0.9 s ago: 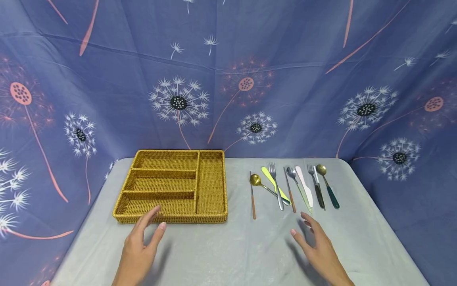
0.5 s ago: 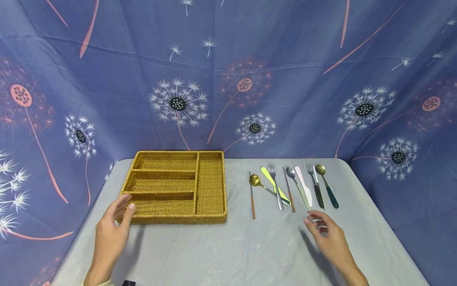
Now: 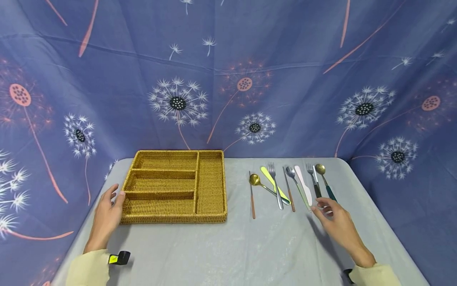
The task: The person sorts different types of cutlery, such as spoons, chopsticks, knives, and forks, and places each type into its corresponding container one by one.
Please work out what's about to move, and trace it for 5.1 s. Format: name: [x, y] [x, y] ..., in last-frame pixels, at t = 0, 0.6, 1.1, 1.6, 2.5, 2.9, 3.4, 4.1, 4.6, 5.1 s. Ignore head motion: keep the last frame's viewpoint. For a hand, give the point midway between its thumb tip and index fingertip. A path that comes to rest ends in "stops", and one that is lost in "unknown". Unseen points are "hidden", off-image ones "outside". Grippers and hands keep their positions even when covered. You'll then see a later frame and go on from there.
gold spoon with dark green handle: [327, 185] [327, 185] [327, 185] [326, 185] [330, 192] [331, 191] [314, 186] [281, 180] [263, 177] [246, 174]
right hand: [320, 205] [331, 194] [338, 192] [338, 194] [345, 203] [344, 201] [327, 197] [295, 188] [277, 184] [259, 182]

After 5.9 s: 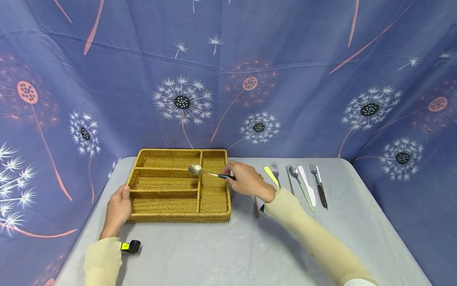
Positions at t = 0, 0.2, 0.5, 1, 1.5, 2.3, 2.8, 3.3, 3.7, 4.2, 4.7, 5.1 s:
gold spoon with dark green handle: [212, 174] [205, 172] [196, 169] [181, 171] [169, 177] [167, 186] stops
right hand: [228, 179] [221, 176] [212, 172] [197, 173] [189, 181] [181, 186] [181, 186] [181, 189] [182, 187] [186, 181] [207, 190] [227, 204]

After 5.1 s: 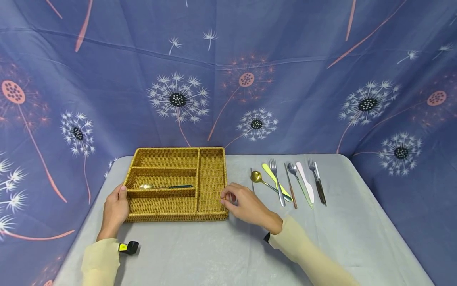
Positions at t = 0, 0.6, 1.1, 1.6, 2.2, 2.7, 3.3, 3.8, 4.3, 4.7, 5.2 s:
right hand: [225, 202] [245, 217] [259, 220] [285, 213] [320, 195] [333, 181] [329, 184] [328, 186] stops

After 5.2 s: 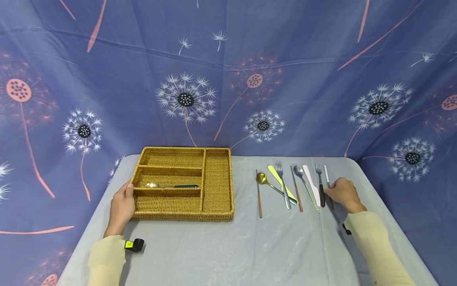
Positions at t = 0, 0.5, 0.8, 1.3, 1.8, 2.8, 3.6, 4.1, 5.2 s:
metal chopstick with white handle: [329, 187] [332, 189] [334, 192] [335, 196] [337, 199] [319, 201] [305, 199] [295, 200] [268, 196]
right hand: [336, 193] [339, 196] [341, 198] [342, 202] [344, 206] [326, 207] [313, 207] [304, 207] [280, 202]

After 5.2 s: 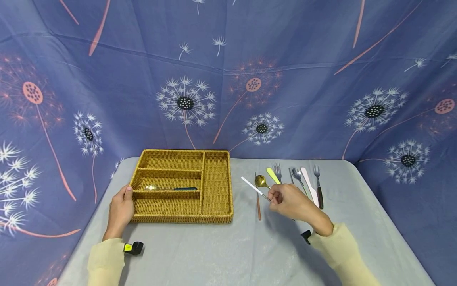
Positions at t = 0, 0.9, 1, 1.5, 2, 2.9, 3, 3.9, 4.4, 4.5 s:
metal chopstick with white handle: [267, 198] [234, 198] [231, 198] [203, 198] [185, 200] [171, 204] stops
right hand: [278, 204] [243, 203] [239, 203] [212, 203] [199, 202] [178, 206] [178, 207] [177, 210] [180, 207] [183, 205]

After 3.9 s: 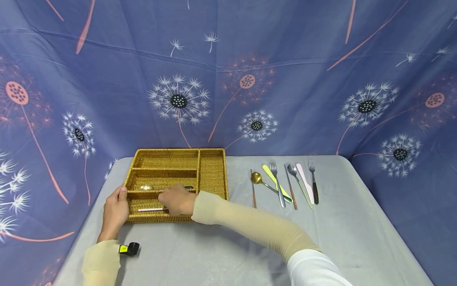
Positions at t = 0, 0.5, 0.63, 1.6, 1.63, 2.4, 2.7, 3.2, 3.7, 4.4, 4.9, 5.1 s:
right hand: [173, 210] [175, 206] [179, 205] [248, 216] [250, 216] [316, 194] [323, 184] [322, 189] [322, 191] stops

